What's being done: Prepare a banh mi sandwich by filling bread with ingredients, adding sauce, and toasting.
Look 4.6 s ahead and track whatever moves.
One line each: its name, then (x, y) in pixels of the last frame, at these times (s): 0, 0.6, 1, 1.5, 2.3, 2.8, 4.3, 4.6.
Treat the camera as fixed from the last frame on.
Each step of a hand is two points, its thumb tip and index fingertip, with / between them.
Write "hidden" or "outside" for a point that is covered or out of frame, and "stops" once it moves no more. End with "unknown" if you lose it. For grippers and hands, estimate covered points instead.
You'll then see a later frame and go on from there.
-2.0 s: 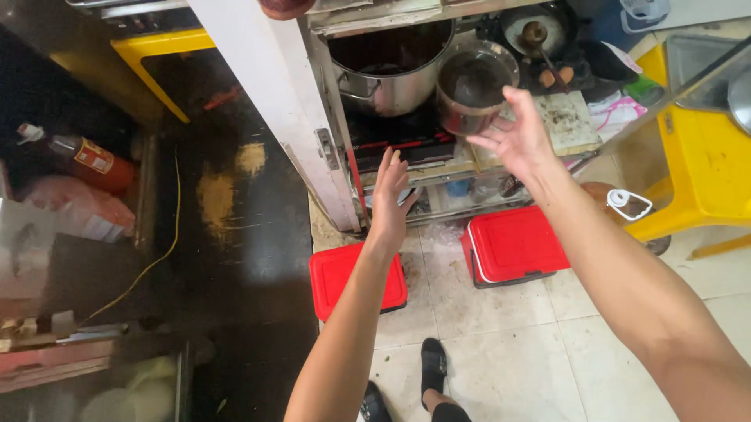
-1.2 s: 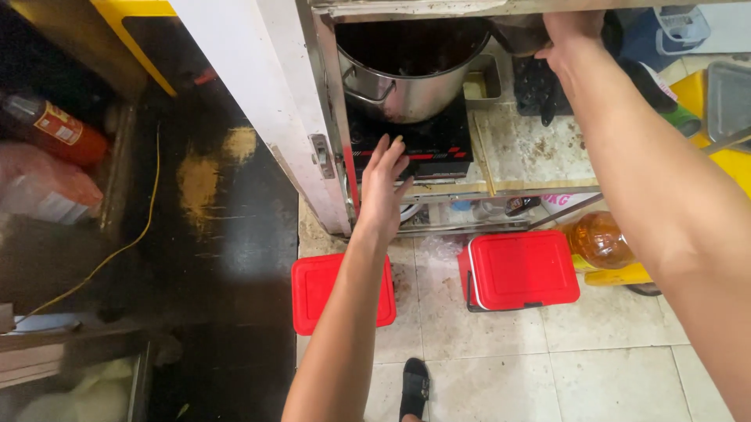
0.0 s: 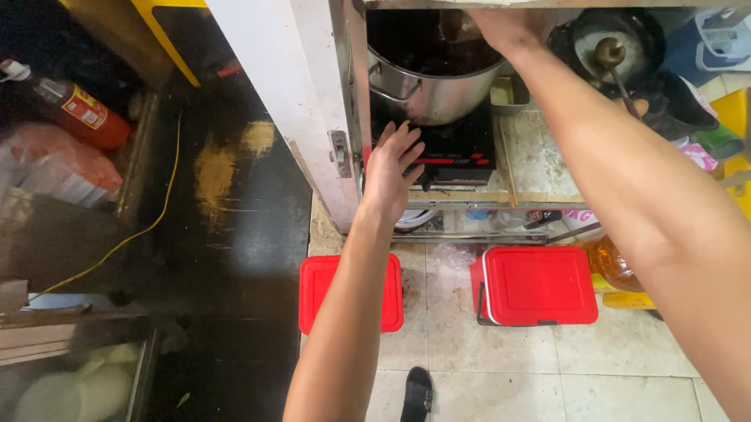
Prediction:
clear plastic jug with brown liquid: hidden (483, 25) (500, 56) (309, 275) outside outside hidden hidden
left hand: (400, 131)/(393, 122) (400, 136)/(414, 127) (411, 147)/(424, 135) (214, 334)/(252, 267) outside outside unknown

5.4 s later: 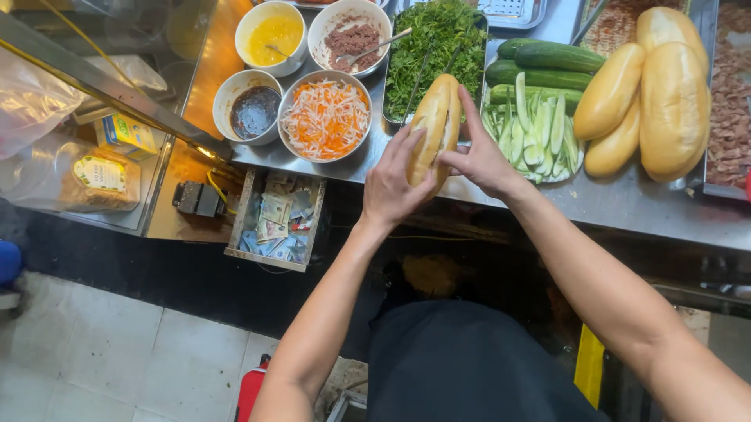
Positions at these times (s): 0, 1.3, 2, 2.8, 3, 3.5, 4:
split baguette: (433, 131) (361, 111) (381, 109) (379, 108) (385, 111) (390, 113) (401, 112)
metal tongs: (432, 66) (478, 75) (462, 98) (460, 103) (481, 114) (498, 94) (438, 98)
portion of green herbs: hidden hidden hidden (386, 117) (389, 119) (394, 123) (406, 123)
left hand: (428, 170)/(415, 128) (380, 151)/(334, 104) (405, 145)/(351, 98) (407, 150)/(345, 104) (409, 151)/(349, 107) (413, 154)/(356, 108) (429, 159)/(364, 109)
right hand: (443, 158)/(466, 87) (486, 103)/(497, 86) (481, 120)/(489, 101) (482, 136)/(488, 108) (497, 130)/(500, 109) (526, 110)/(533, 93) (455, 124)/(462, 98)

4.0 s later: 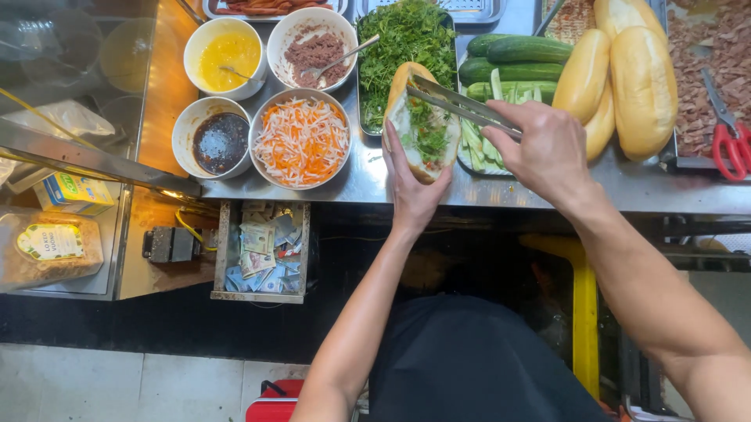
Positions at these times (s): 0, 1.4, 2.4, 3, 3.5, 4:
split baguette: (421, 122) (209, 61) (329, 79) (168, 44) (87, 34) (76, 4)
metal tongs: (467, 108) outside (432, 71) outside hidden hidden
portion of green herbs: (427, 132) (213, 71) (333, 87) (170, 55) (91, 48) (87, 22)
cucumber strip: (496, 86) (496, 86) (427, 63) (253, 73) (214, 64) (216, 31)
left hand: (452, 168)/(383, 120) (249, 112)/(167, 54) (361, 121)/(292, 66) (225, 80)/(124, 57) (130, 62)/(46, 41) (134, 45)/(30, 11)
right hand: (484, 134)/(490, 107) outside (442, 92)/(456, 75) outside unknown

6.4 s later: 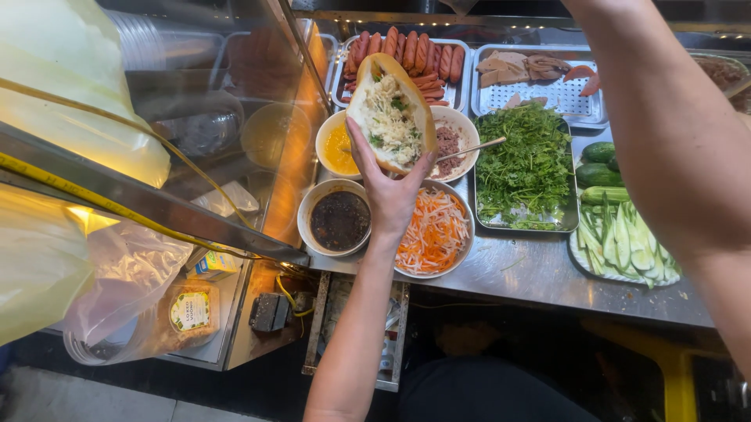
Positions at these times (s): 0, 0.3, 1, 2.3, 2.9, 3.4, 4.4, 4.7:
split baguette: (391, 114) (393, 109) (410, 152) (357, 215) (365, 213) (372, 215) (379, 234) (348, 262)
metal tongs: hidden hidden (463, 157) (476, 218) (415, 239) (441, 256) (544, 203) (543, 206)
portion of shredded chicken: (392, 117) (395, 112) (411, 164) (357, 217) (376, 232) (383, 235) (391, 260) (357, 289)
portion of pickled carrot and daikon: hidden hidden hidden (416, 179) (354, 207) (362, 200) (378, 228) (347, 258)
left hand: (432, 155)/(345, 116) (437, 153)/(348, 112) (452, 200)/(363, 159) (400, 247)/(315, 222) (417, 248)/(323, 221) (422, 246)/(327, 222) (391, 264)/(336, 234) (349, 307)/(310, 265)

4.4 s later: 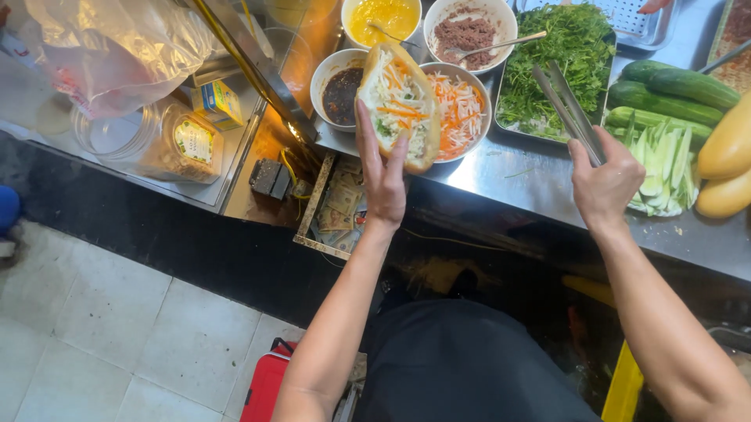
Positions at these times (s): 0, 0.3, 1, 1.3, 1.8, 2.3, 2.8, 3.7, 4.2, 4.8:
split baguette: (399, 105) (361, 134) (309, 189) (137, 289) outside outside outside outside outside outside
metal tongs: (569, 111) (567, 110) (593, 232) stops
portion of shredded chicken: (406, 136) (365, 165) (322, 223) hidden hidden hidden hidden hidden hidden hidden
portion of pickled carrot and daikon: (399, 98) (361, 130) (308, 183) (134, 287) outside outside outside outside outside outside
left hand: (406, 139)/(354, 100) (355, 179)/(320, 133) (291, 231)/(266, 194) (128, 352)/(95, 321) outside outside outside outside outside outside
right hand: (571, 144)/(594, 126) (545, 147)/(561, 126) (385, 144)/(376, 137) (173, 280)/(155, 231) outside outside outside outside outside outside

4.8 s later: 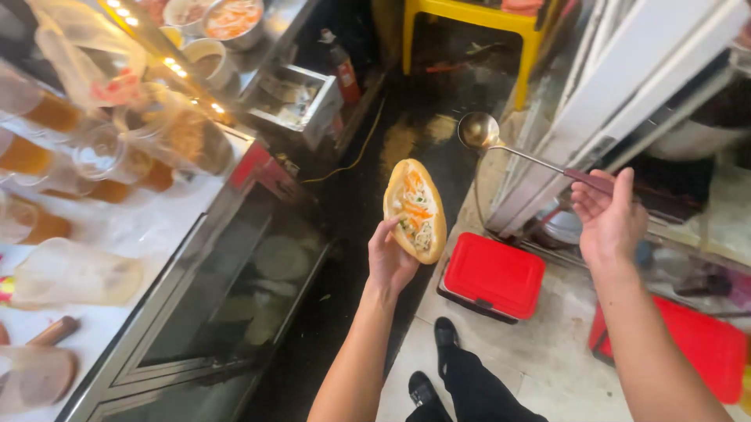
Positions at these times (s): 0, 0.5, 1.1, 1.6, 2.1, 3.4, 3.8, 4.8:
split baguette: (414, 211) (269, 148) (189, 136) (135, 138) (109, 128) (43, 96) (74, 131) outside
metal ladle with brown handle: (537, 161) (312, 62) (115, 60) (73, 65) (40, 41) outside (18, 68) (114, 67)
portion of pickled carrot and daikon: (414, 202) (266, 141) (186, 133) (134, 136) (104, 128) (36, 94) (70, 131) hidden
left hand: (394, 218)/(416, 201) (250, 158)/(272, 138) (177, 150)/(191, 136) (135, 151)/(139, 143) (111, 144)/(110, 135) (34, 123)/(39, 101) (50, 158)/(72, 138) outside
right hand: (633, 173)/(598, 176) (372, 44)/(366, 57) (158, 58)/(159, 59) (109, 53)/(112, 60) (77, 28)/(79, 39) (31, 2)/(28, 3) (77, 75)/(71, 74) (309, 1)/outside

